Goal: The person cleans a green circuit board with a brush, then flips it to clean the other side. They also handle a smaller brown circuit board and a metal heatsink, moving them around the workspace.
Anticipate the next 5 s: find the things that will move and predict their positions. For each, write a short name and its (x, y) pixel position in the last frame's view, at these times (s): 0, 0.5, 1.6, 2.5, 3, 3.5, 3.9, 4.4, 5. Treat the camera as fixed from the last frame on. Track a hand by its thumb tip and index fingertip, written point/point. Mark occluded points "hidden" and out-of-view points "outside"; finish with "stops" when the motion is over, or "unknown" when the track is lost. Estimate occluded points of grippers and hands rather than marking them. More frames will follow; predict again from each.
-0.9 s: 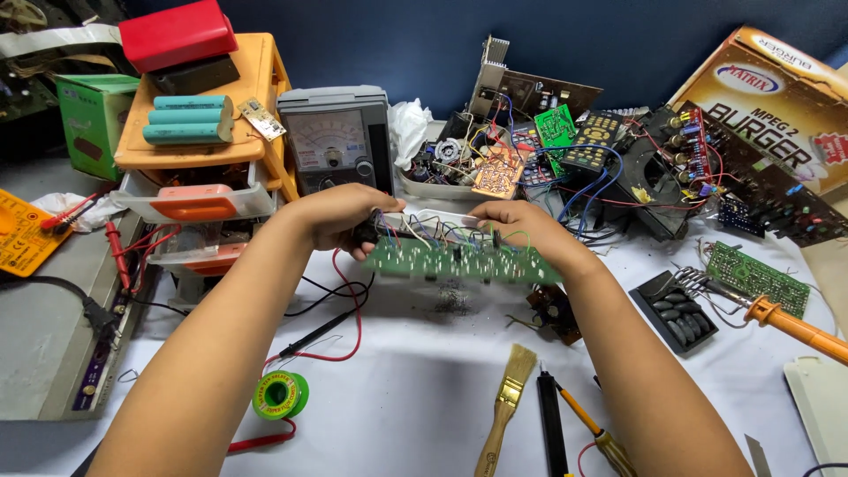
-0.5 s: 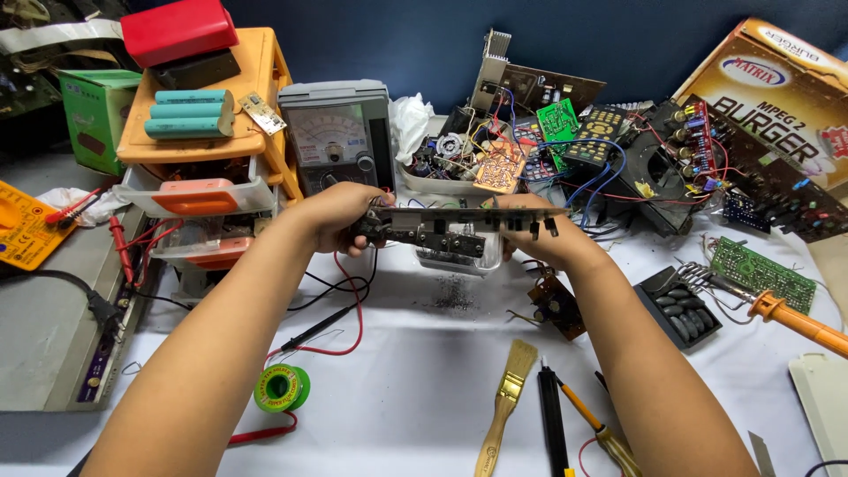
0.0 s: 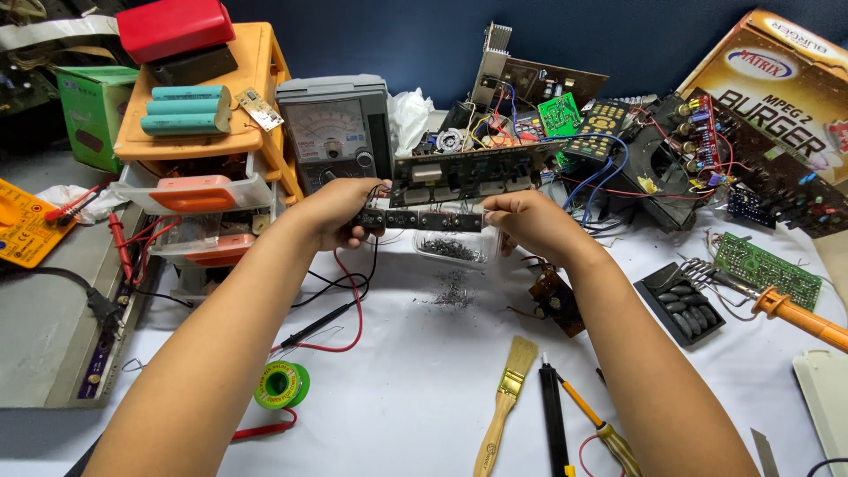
green circuit board wired to metal heatsink: (453, 193) (455, 238) (461, 261) (402, 236) (417, 241) (420, 248) (417, 246) (413, 236) (405, 228)
left hand: (389, 191)/(388, 210) (381, 178)/(380, 199) (407, 235)/(411, 173) (467, 182)/(443, 152) (482, 178)/(457, 157) (464, 174)/(447, 167) (482, 172)/(455, 158) (457, 162)/(443, 154) (455, 150)/(439, 139)
right hand: (498, 218)/(478, 215) (488, 210)/(479, 202) (516, 253)/(505, 241) (516, 253)/(512, 224) (544, 153)/(489, 149) (525, 178)/(474, 152) (535, 158)/(464, 142) (499, 166)/(461, 136) (465, 141)/(436, 107)

